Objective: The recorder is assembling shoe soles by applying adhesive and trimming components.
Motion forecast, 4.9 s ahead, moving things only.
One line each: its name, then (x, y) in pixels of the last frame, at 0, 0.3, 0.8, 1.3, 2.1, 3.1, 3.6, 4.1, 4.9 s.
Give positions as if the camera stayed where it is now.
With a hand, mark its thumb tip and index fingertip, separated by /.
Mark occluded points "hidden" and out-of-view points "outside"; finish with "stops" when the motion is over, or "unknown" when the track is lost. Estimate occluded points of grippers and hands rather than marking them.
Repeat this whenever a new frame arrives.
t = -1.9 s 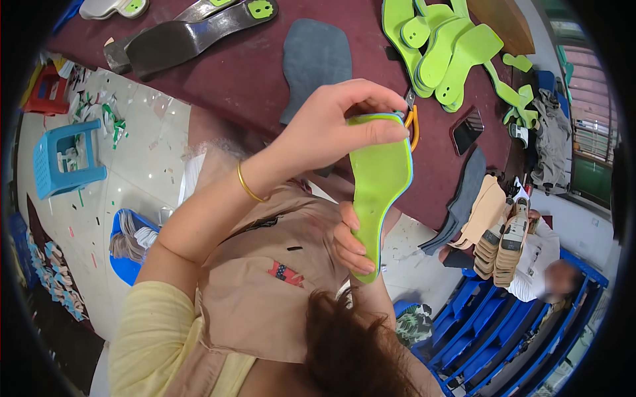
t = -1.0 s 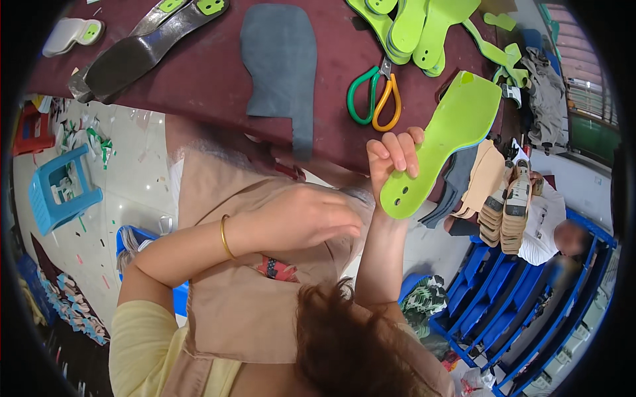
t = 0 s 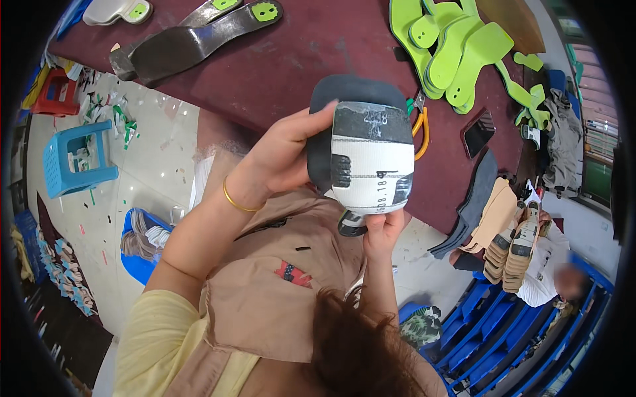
green insole with white printed underside: (370, 164) (372, 159) (372, 158) (355, 158) (346, 173) (360, 145) (366, 158) stops
metallic leather cover with gray backing: (323, 139) (326, 144) (323, 145) (303, 148) (300, 162) (319, 130) (342, 153) (356, 138) (352, 158)
left hand: (329, 100)/(366, 109) (323, 86)/(389, 106) (324, 86)/(389, 108) (336, 109)/(367, 109) (334, 101)/(355, 112) (357, 151)/(364, 130) (351, 127)/(374, 139) (377, 166)/(371, 146) (353, 131)/(370, 140)
right hand: (376, 218)/(379, 183) (377, 211)/(376, 182) (376, 208)/(376, 177) (393, 198)/(389, 183) (374, 187)/(357, 167) (371, 169)/(372, 147) (396, 167)/(375, 136) (389, 163)/(375, 146) (382, 170)/(377, 152)

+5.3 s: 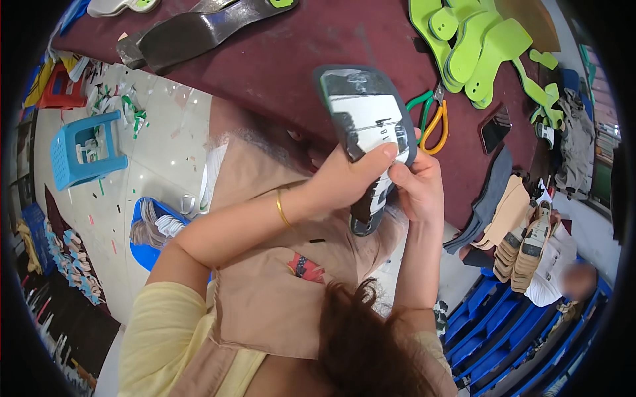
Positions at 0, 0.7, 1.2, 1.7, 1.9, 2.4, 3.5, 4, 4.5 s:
green insole with white printed underside: (376, 139) (351, 133) (316, 101) (335, 70) (346, 83) (346, 86) (328, 119) (292, 125) (289, 139)
metallic leather cover with gray backing: (352, 137) (316, 119) (301, 108) (325, 59) (335, 74) (338, 78) (363, 123) (332, 112) (294, 138)
left hand: (397, 146)/(409, 124) (356, 128)/(382, 90) (280, 59)/(359, 55) (383, 97)/(383, 89) (377, 99)/(367, 96) (384, 98)/(374, 92) (358, 145)/(351, 119) (326, 148)/(303, 118) (336, 137)/(319, 124)
right hand: (396, 164)/(388, 144) (378, 142)/(363, 123) (338, 164)/(341, 154) (366, 121)/(375, 107) (393, 106)/(395, 105) (400, 127)/(401, 129) (423, 148)/(424, 135) (432, 160)/(433, 154) (391, 150)/(391, 145)

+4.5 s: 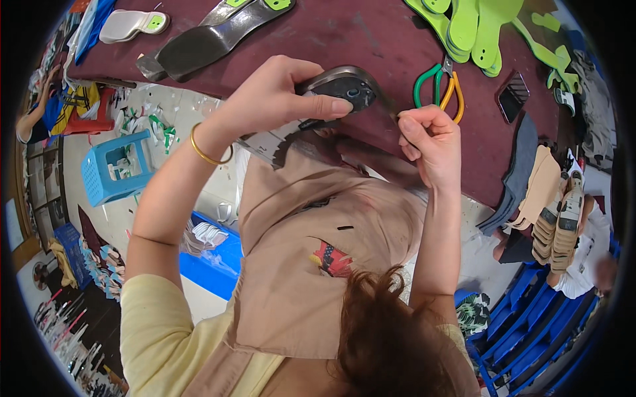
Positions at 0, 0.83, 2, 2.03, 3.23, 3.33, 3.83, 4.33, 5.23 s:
green insole with white printed underside: (303, 121) (335, 126) (304, 172) (303, 173) (334, 126) (328, 120) (340, 138) (340, 155) (363, 150)
metallic leather cover with gray backing: (308, 121) (341, 141) (319, 175) (318, 176) (344, 129) (351, 123) (349, 152) (329, 174) (339, 171)
green and yellow handled scissors: (442, 83) (442, 83) (401, 134) (399, 134) (418, 55) stops
left hand: (345, 112)/(331, 105) (360, 96)/(359, 95) (350, 71)/(362, 95) (349, 73)/(362, 96) (331, 60)/(351, 72) (322, 58)/(349, 72) (349, 63)/(379, 90) (359, 80)/(379, 112) (385, 141)/(380, 111)
right hand: (404, 121)/(405, 118) (373, 109)/(371, 109) (378, 179)/(401, 109) (377, 176)/(399, 112) (347, 104)/(371, 111) (366, 100)/(369, 120) (358, 102)/(376, 116) (413, 80)/(397, 88) (438, 69)/(417, 78)

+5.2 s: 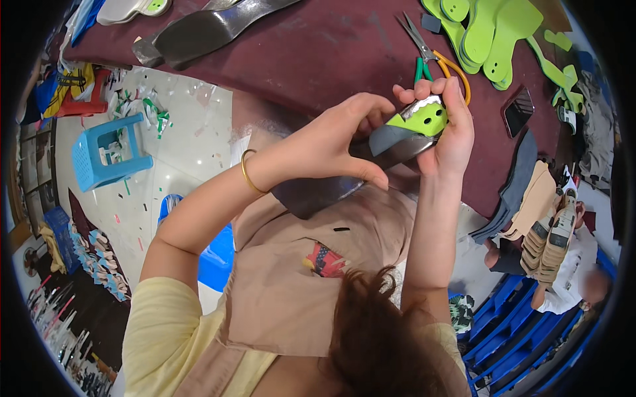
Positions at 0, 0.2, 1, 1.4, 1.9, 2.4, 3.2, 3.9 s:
green insole with white printed underside: (370, 157) (358, 171) (369, 175) (386, 161) (381, 154) (376, 178) (375, 183) (381, 188)
metallic leather cover with gray backing: (343, 177) (342, 181) (349, 189) (384, 175) (385, 171) (363, 194) (361, 202) (367, 209)
left hand: (394, 150)/(390, 118) (388, 135)/(382, 120) (399, 111)/(419, 178) (399, 110)/(407, 144) (385, 113)/(404, 142) (386, 134)/(403, 152) (385, 171)/(388, 172) (385, 175)/(394, 170)
right hand: (455, 83)/(433, 89) (451, 89)/(433, 98) (458, 80)/(438, 85) (438, 107)/(416, 91) (417, 109)/(411, 86) (420, 115)/(434, 95) (412, 117)/(422, 98) (415, 119)/(418, 104)

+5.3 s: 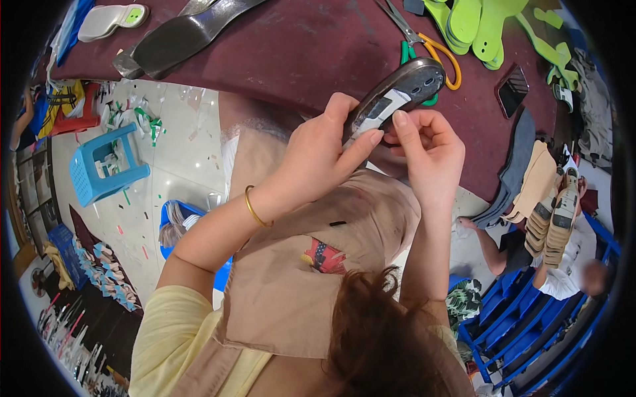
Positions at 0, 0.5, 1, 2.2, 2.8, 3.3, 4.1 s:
green insole with white printed underside: (368, 119) (369, 120) (368, 120) (367, 120) (366, 136) (368, 125) (363, 127)
metallic leather cover with gray backing: (358, 117) (359, 120) (361, 122) (371, 145) (388, 147) (387, 131) (385, 136)
left hand: (378, 137)/(355, 114) (375, 140)/(355, 115) (372, 141)/(357, 114) (378, 122)/(369, 118) (370, 111)/(383, 121) (371, 114)/(365, 117) (373, 114)/(358, 115)
right hand: (398, 112)/(400, 125) (399, 115)/(396, 121) (398, 117)/(401, 120) (385, 125)/(381, 133) (400, 135)/(378, 135) (363, 158)/(379, 170) (360, 161)/(377, 177)

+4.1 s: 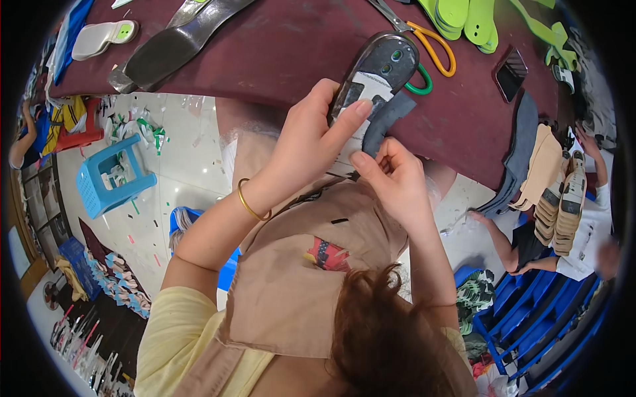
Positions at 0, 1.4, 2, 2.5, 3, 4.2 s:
green insole with white printed underside: (356, 121) (354, 154) (318, 153) (299, 174) (320, 161) (347, 162)
metallic leather cover with gray backing: (380, 129) (358, 189) (318, 183) (280, 188) (305, 167) (351, 195)
left hand: (364, 107)/(350, 109) (361, 128)/(377, 135) (315, 99)/(374, 136) (332, 122)/(388, 145) (323, 107)/(353, 145) (371, 185)/(367, 126)
right hand: (355, 156)/(375, 171) (368, 215)/(374, 208) (356, 145)/(349, 164) (383, 119)/(377, 87) (377, 147)/(375, 121) (358, 166)/(354, 160)

